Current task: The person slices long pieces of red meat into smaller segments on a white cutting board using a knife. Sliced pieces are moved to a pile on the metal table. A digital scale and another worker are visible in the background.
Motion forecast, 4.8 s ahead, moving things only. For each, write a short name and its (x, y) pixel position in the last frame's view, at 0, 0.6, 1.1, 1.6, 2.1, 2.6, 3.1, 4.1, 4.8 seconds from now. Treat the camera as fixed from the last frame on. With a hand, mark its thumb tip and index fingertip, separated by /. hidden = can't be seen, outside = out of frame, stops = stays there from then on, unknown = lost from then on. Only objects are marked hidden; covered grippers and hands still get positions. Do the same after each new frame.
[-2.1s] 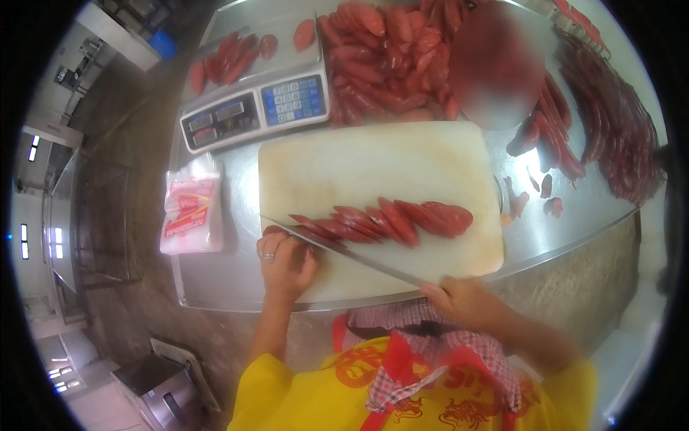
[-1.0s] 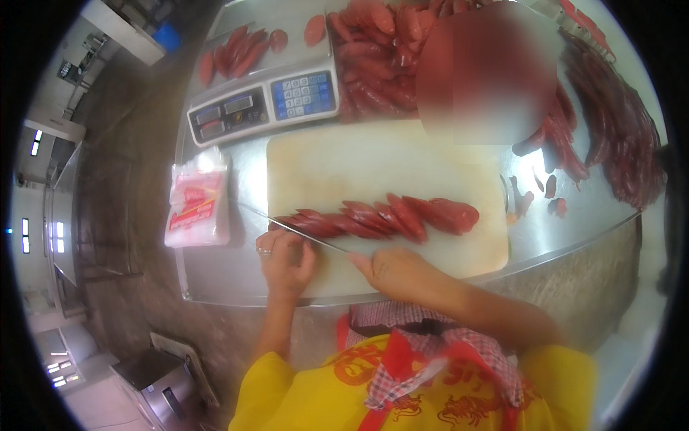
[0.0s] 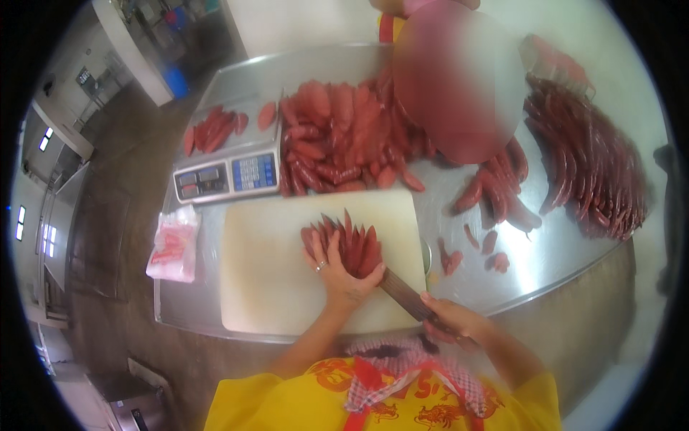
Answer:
long kitchen knife: (401, 293) (417, 204) (444, 219) (443, 219) (531, 232) (541, 283) (388, 288) (357, 304) (377, 326)
sliced red sausage: (344, 246) (325, 111) (328, 125) hidden hidden hidden hidden hidden hidden
short red sausage piece: (468, 195) (468, 195) (468, 195) (468, 195) (468, 195) (455, 188) (334, 290) stops
left hand: (378, 266)/(333, 230) (357, 110)/(321, 92) (348, 130)/(316, 114) (351, 127)/(325, 116) (444, 162)/(442, 156) (457, 199)/(445, 186) (325, 298)/(337, 275) (330, 303)/(326, 295) (323, 302)/(320, 294)
right hand: (423, 291)/(430, 329) (439, 221)/(428, 259) (466, 256)/(447, 290) (466, 265)/(445, 296) (528, 300)/(488, 317) (533, 333)/(496, 351) (437, 315)/(440, 335) (402, 322)/(419, 333) (424, 351)/(445, 356)

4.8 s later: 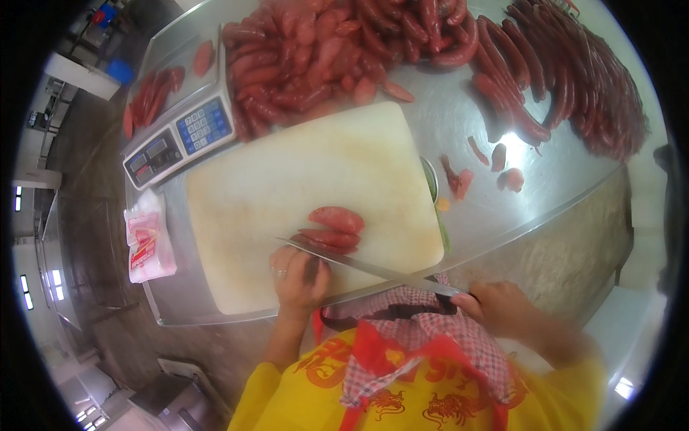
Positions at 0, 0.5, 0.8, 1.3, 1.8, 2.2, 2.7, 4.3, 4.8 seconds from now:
long kitchen knife: (388, 275) (356, 261) (350, 258) (413, 175) (508, 181) (538, 194) (539, 191) (413, 272) (376, 261)
short red sausage piece: (328, 235) (326, 232) (325, 231) (349, 211) (348, 9) hidden hidden hidden hidden
medium curved red sausage piece: (494, 99) (494, 99) (494, 99) (494, 99) (494, 99) (492, 100) (471, 77) (329, 242) (331, 230)
left hand: (318, 258)/(312, 252) (312, 262)/(307, 253) (313, 261)/(307, 253) (361, 219)/(358, 184) (374, 9)/outside (505, 106)/(464, 66) (477, 96)/(460, 70) (343, 258)/(339, 255) (331, 260)/(327, 257)
right hand: (447, 301)/(469, 298) (414, 281)/(436, 285) (401, 281)/(424, 284) (471, 228)/(466, 266) (531, 237)/(511, 267) (551, 245)/(525, 274) (548, 252)/(520, 277) (474, 290)/(491, 301) (445, 286)/(463, 291)

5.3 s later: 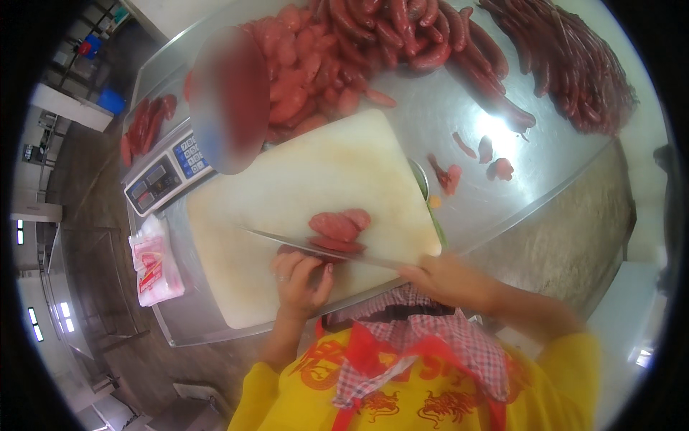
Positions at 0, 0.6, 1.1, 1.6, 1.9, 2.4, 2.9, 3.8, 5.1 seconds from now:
long kitchen knife: (350, 256) (349, 260) (309, 250) (308, 252) (372, 277) (335, 244) (425, 181) (478, 169) (474, 157)
medium curved red sausage piece: (328, 237) (322, 235) (321, 236) (318, 236) (318, 237) (310, 236) (345, 177) hidden hidden
left hand: (326, 267)/(320, 261) (313, 267)/(307, 259) (311, 268)/(305, 262) (307, 267)/(302, 262) (300, 269)/(294, 262) (311, 262)/(281, 241) (363, 196)/(364, 159) (381, 184)/(398, 170) (331, 17)/(331, 14)
right hand: (405, 274)/(428, 280) (403, 282)/(429, 287) (367, 272)/(395, 273) (361, 272)/(389, 271) (429, 293)/(452, 292) (397, 262)/(421, 280) (475, 238)/(467, 275) (504, 212)/(485, 251) (504, 215)/(480, 252)

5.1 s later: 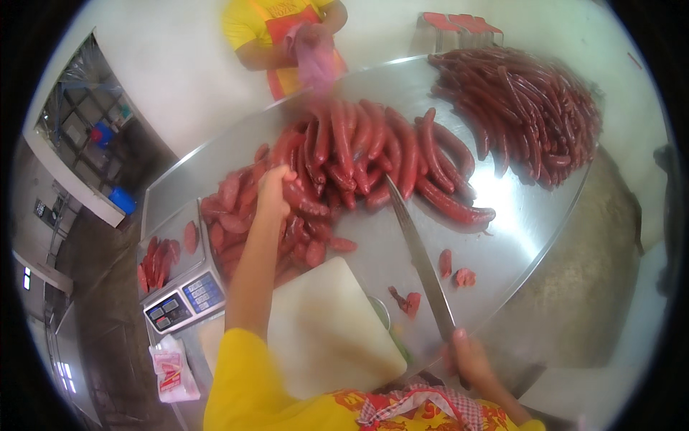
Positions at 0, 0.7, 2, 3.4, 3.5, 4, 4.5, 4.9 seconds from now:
long kitchen knife: (428, 280) (369, 329) (371, 358) (391, 348) (387, 346) (339, 344) (340, 349) (378, 363)
long red sausage: (299, 198) (305, 369) (298, 357) (302, 360) stops
left hand: (289, 174)/(289, 169) (346, 384)/(328, 369) (336, 352)/(321, 339) (336, 360)/(324, 354) (337, 360)/(329, 359) (336, 363)/(331, 362) (338, 363)/(330, 361) (328, 366)/(316, 363)
right hand: (460, 326)/(446, 358) (427, 364)/(432, 380) (408, 390)/(432, 388) (437, 353)/(452, 356) (443, 350)/(465, 348) (386, 342)/(413, 339) (381, 352)/(408, 350) (431, 367)/(457, 364)

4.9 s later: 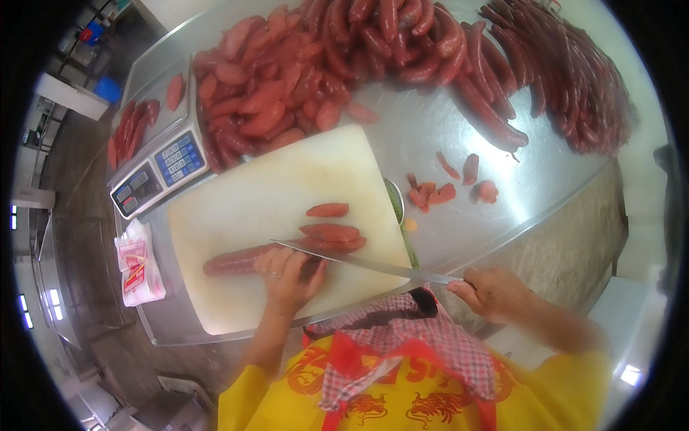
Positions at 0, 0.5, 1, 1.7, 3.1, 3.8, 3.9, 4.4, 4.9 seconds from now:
long kitchen knife: (379, 266) (351, 262) (310, 246) (324, 263) (323, 282) (288, 279) (251, 267) (286, 283) (310, 296)
left hand: (318, 260)/(307, 255) (306, 262)/(294, 260) (300, 262)/(286, 258) (290, 263)/(275, 258) (265, 269)/(252, 268) (252, 277)/(243, 272) (252, 277)/(244, 272) (243, 277)/(233, 271) (235, 278)/(224, 273)
right hand: (443, 284)/(463, 288) (412, 277)/(430, 276) (368, 272)/(391, 268) (396, 283)/(419, 288) (371, 295)/(406, 309) (331, 298)/(373, 307) (291, 283)/(331, 291) (331, 305)/(371, 310) (364, 324)/(397, 317)

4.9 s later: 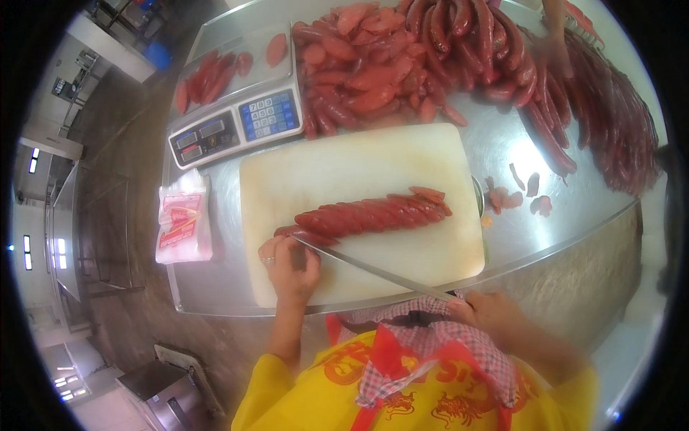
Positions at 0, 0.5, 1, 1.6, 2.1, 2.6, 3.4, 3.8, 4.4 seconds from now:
long kitchen knife: (388, 276) (314, 231) (352, 261) (433, 252) (462, 263) (481, 107) (529, 170) (521, 169) (547, 180)
long red sausage: (362, 218) (362, 213) (363, 217) (353, 207) (395, 201) (362, 51) (394, 40) hidden hidden
long red sausage: hidden hidden hidden hidden hidden hidden (421, 4) (404, 10) (423, 11)
left hand: (306, 249)/(299, 241) (305, 246)/(297, 239) (304, 247)/(296, 238) (289, 209)/(287, 202) (424, 220)/(378, 190) (404, 70)/(368, 44) (417, 117)/(424, 107) (410, 22)/(396, 22) (402, 37)/(381, 32)
right hand: (445, 305)/(464, 306) (358, 253)/(385, 265) (406, 287)/(426, 292) (487, 264)/(493, 297) (488, 264)/(487, 297) (505, 121)/(497, 168) (550, 210)/(531, 242) (545, 226)/(527, 253) (555, 241)/(527, 263)

